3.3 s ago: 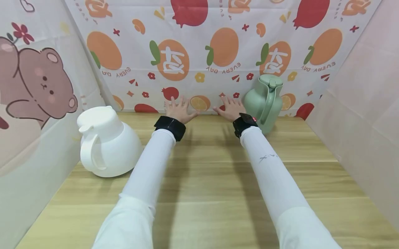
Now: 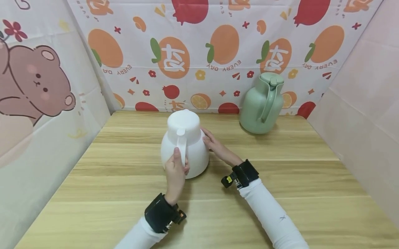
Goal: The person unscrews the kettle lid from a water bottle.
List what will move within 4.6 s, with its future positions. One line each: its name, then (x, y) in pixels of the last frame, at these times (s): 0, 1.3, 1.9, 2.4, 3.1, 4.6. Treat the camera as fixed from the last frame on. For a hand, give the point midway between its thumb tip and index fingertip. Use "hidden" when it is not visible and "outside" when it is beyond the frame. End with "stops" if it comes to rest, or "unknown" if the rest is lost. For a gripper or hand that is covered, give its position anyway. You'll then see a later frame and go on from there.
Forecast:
white kettle: (185, 147) (208, 149) stops
white kettle lid: (183, 121) (212, 125) stops
left hand: (171, 157) (203, 163) (200, 158) (210, 136) (218, 137) (218, 134)
right hand: (192, 132) (219, 137) (226, 134) (198, 161) (195, 167) (195, 166)

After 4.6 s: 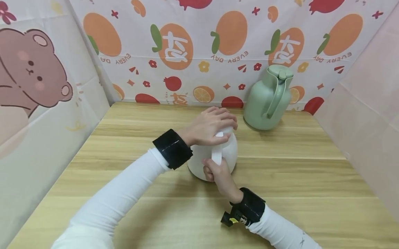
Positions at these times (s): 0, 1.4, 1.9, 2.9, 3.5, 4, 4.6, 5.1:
left hand: (223, 133) (225, 124) (229, 131) (223, 124) (221, 127) (220, 124) (218, 122) (218, 126)

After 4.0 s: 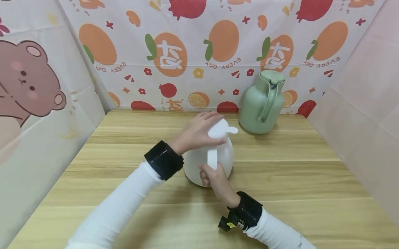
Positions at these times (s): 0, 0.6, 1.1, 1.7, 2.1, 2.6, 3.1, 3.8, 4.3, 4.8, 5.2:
left hand: (214, 128) (213, 127) (213, 131) (213, 128) (208, 134) (211, 132) (205, 132) (206, 133) (201, 132) (200, 133) (204, 134)

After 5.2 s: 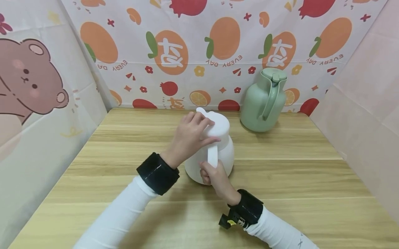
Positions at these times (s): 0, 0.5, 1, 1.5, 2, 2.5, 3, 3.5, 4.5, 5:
left hand: (205, 132) (200, 132) (204, 132) (205, 131) (199, 132) (205, 132) (196, 131) (198, 133) (215, 125) (217, 128)

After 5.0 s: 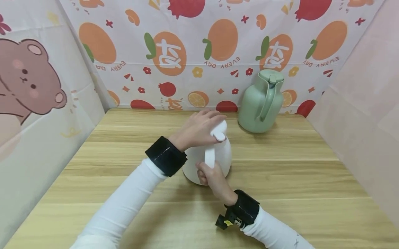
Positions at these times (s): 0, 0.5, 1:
white kettle lid: (211, 125) (209, 119) (189, 110)
left hand: (214, 128) (210, 117) (182, 102)

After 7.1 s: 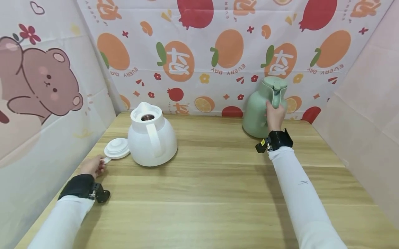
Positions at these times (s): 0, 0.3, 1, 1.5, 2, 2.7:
green kettle: (264, 109) (258, 112) (235, 130) (226, 133) (220, 137) (209, 145)
right hand: (260, 104) (262, 110) (248, 129) (242, 134) (238, 135) (232, 142)

